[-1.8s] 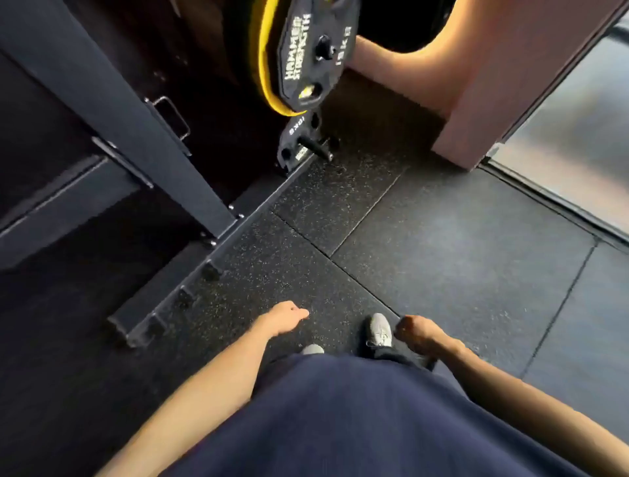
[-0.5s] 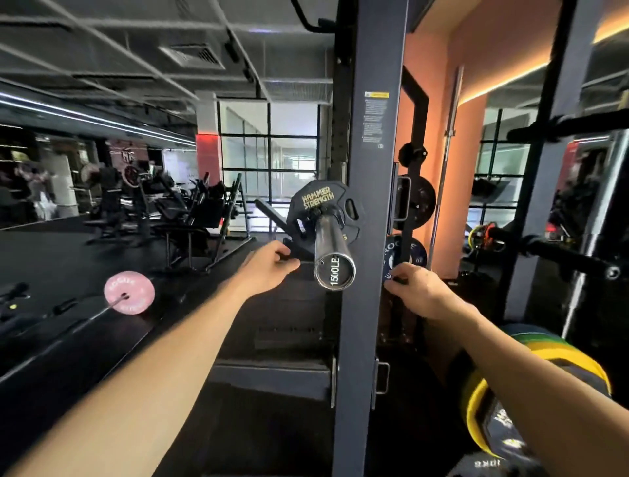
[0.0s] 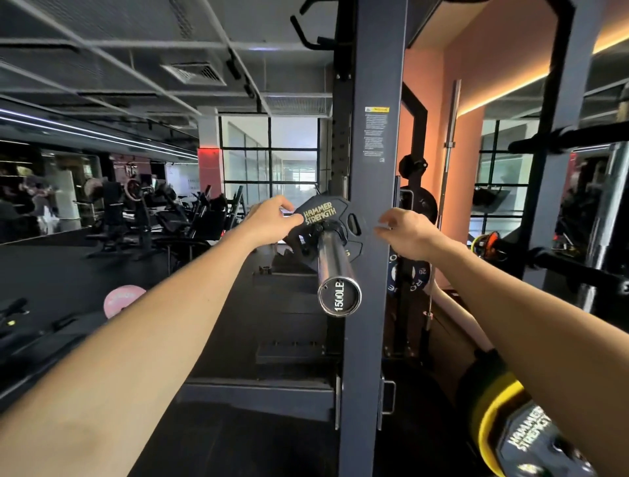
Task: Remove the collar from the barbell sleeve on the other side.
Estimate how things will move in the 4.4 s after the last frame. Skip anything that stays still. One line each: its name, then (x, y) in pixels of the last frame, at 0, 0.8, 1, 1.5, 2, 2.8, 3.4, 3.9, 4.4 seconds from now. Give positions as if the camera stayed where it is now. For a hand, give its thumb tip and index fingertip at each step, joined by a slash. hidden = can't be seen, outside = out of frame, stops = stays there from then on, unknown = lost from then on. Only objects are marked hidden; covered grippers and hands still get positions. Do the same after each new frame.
black barbell collar: (331, 231) (329, 232) (328, 231) (330, 232) (330, 234) (330, 230) (331, 233) (333, 247) (341, 292)
left hand: (302, 214)/(295, 209) (315, 244)/(309, 248) (315, 242)/(311, 239) (312, 221)/(313, 224) (320, 220)/(314, 227) (329, 220)/(321, 228) (328, 224)/(328, 236) (327, 233)/(332, 249) (332, 256)/(349, 282)
right hand: (378, 226)/(380, 221) (348, 237)/(335, 222) (346, 237)/(339, 228) (356, 234)/(349, 238) (332, 214)/(348, 249) (339, 215)/(344, 228) (352, 222)/(352, 242) (360, 234)/(359, 259) (383, 258)/(376, 301)

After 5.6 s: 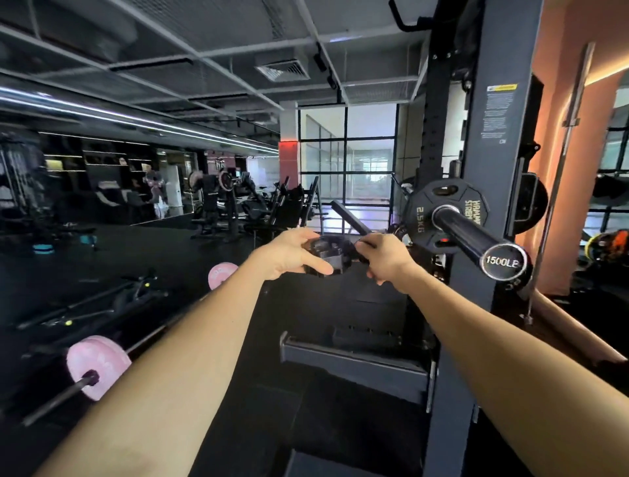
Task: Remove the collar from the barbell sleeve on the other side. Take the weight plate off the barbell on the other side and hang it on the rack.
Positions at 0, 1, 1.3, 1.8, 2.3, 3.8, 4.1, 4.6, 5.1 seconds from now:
black barbell collar: (332, 253) (318, 306) (319, 328) (320, 339) (320, 342) (320, 342) (320, 342) hidden hidden
left hand: (331, 273)/(323, 239) (314, 318)/(316, 296) (314, 337)/(316, 317) (316, 348)/(318, 330) (315, 345)/(314, 322) (363, 266)/(353, 244) (414, 248)/(400, 226) (443, 213)/(432, 194) (435, 193)/(438, 170)
right hand: (360, 243)/(356, 247) (335, 312)/(333, 313) (334, 332)/(331, 332) (334, 344)/(332, 345) (329, 342)/(338, 335) (396, 282)/(413, 254) (472, 280)/(486, 270) (496, 245)/(507, 225) (474, 231)/(493, 222)

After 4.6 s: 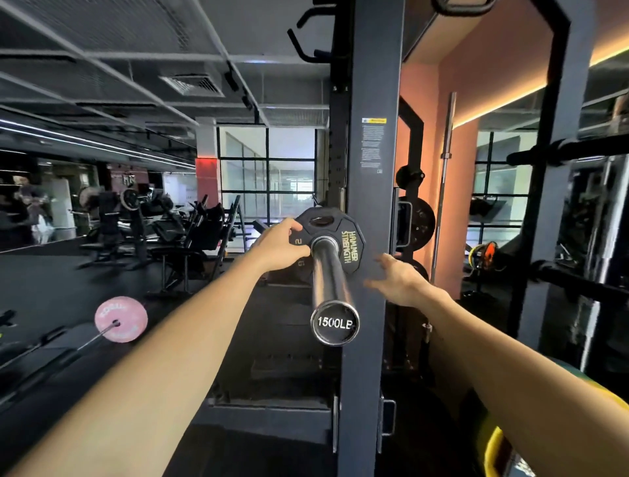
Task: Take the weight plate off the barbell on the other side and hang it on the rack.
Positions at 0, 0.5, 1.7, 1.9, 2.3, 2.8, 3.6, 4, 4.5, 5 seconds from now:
black 2.5 kg Hammer Strength plate: (325, 246) (325, 247) (325, 248) (326, 252) (328, 268) (334, 318) (530, 289) (613, 269) outside outside
left hand: (309, 249)/(300, 226) (309, 224)/(312, 200) (294, 247)/(289, 233) (289, 255)/(290, 240) (277, 262)/(278, 253) (253, 302)/(259, 293) (415, 265)/(416, 253) (521, 252)/(534, 246) (570, 216)/(573, 210) outside
right hand: (363, 282)/(376, 258) (349, 264)/(367, 254) (356, 247)/(362, 235) (361, 248)/(364, 238) (374, 260)/(373, 256) (413, 302)/(407, 302) (624, 271)/outside outside outside outside

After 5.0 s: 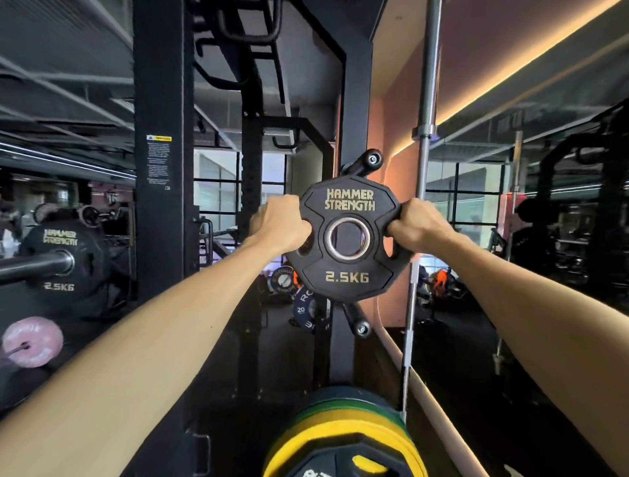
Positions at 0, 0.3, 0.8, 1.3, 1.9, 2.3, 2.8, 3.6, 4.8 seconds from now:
black 2.5 kg Hammer Strength plate: (348, 239) (378, 210) (379, 155) (368, 164) (357, 173) (355, 174) (354, 169) stops
left hand: (295, 223)/(297, 220) (327, 192)/(330, 190) (334, 138)/(334, 137) (330, 150)/(328, 137) (326, 162)/(325, 148) (325, 163)/(325, 149) (327, 216)/(317, 216) (135, 206)/(117, 191) outside
right hand: (394, 227)/(403, 234) (418, 196)/(426, 206) (417, 148)/(419, 160) (402, 157)/(402, 169) (384, 166)/(389, 162) (378, 167)/(385, 168) (373, 204)/(384, 210) (213, 214)/(234, 207) (61, 248)/(92, 238)

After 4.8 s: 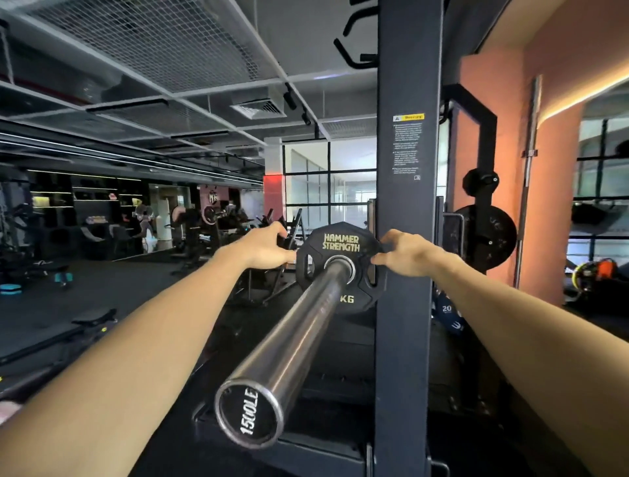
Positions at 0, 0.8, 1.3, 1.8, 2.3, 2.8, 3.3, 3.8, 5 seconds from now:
black 2.5 kg Hammer Strength plate: (340, 268) (339, 270) (310, 313) (245, 414) (344, 370) outside outside outside outside
left hand: (296, 256)/(285, 235) (298, 262)/(304, 250) (250, 302)/(259, 282) (150, 365)/(182, 331) (208, 304)/(231, 256) (627, 244)/(597, 219) outside outside outside
right hand: (370, 258)/(380, 244) (376, 267)/(380, 264) (375, 307)/(369, 314) (376, 405)/(362, 418) (526, 334)/(536, 359) outside outside outside outside

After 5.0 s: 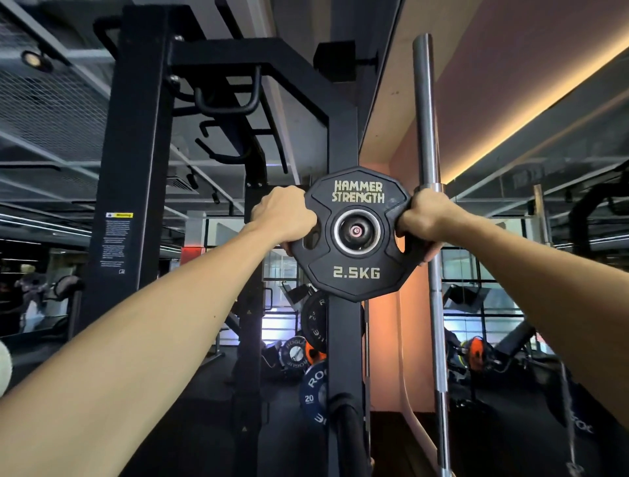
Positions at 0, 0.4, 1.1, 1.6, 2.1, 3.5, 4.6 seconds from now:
black 2.5 kg Hammer Strength plate: (357, 233) (352, 239) (347, 246) stops
left hand: (302, 218)/(301, 215) (312, 225)/(301, 212) (312, 232)/(306, 218) (311, 264)/(304, 255) (243, 326)/(228, 306) outside outside
right hand: (404, 227)/(409, 242) (387, 226)/(399, 214) (378, 233)/(387, 233) (377, 275)/(387, 277) (308, 333)/(325, 312) outside outside

